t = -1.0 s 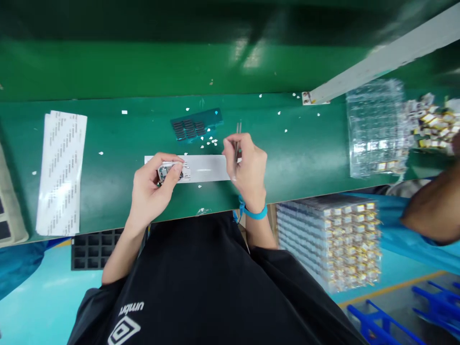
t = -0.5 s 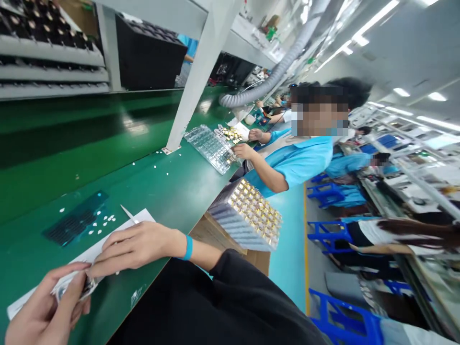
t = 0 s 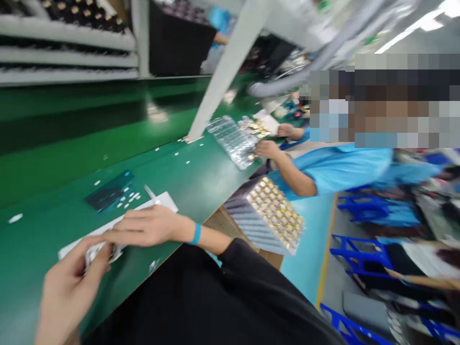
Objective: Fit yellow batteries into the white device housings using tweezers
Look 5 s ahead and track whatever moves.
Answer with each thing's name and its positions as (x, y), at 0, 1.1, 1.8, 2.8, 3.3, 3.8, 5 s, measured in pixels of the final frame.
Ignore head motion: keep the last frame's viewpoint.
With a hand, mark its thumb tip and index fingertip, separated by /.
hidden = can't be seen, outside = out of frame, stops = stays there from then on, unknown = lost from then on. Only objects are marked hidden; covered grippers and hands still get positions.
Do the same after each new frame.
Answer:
white device housing with yellow battery: (102, 254) (76, 264) (97, 251) (119, 249) (121, 248) (114, 248) (128, 240)
metal tweezers: (152, 195) (152, 195) (152, 195) (153, 216) (148, 212) (152, 205) (153, 211)
right hand: (117, 230)/(102, 235) (95, 249)/(77, 251) (147, 203)/(158, 199) (139, 218)/(143, 226) (133, 217)/(134, 222) (140, 205)/(141, 213) (136, 218)/(135, 226)

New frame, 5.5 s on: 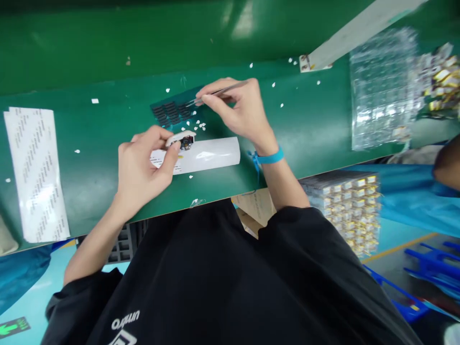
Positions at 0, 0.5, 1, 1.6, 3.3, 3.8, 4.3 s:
white device housing with yellow battery: (180, 141) (186, 124) (188, 130) (146, 115) (127, 120) hidden hidden
metal tweezers: (218, 93) (215, 93) (224, 79) (203, 162) (196, 152) (261, 168) (227, 140)
left hand: (180, 145)/(181, 144) (179, 125)/(187, 118) (184, 127)/(190, 127) (146, 116)/(141, 122) (134, 121)/(128, 124) unknown
right hand: (201, 100)/(198, 113) (205, 94)/(199, 101) (213, 78)/(201, 81) (186, 156)/(173, 151) (186, 156)/(169, 149) (144, 146)/(134, 127) (226, 145)/(211, 137)

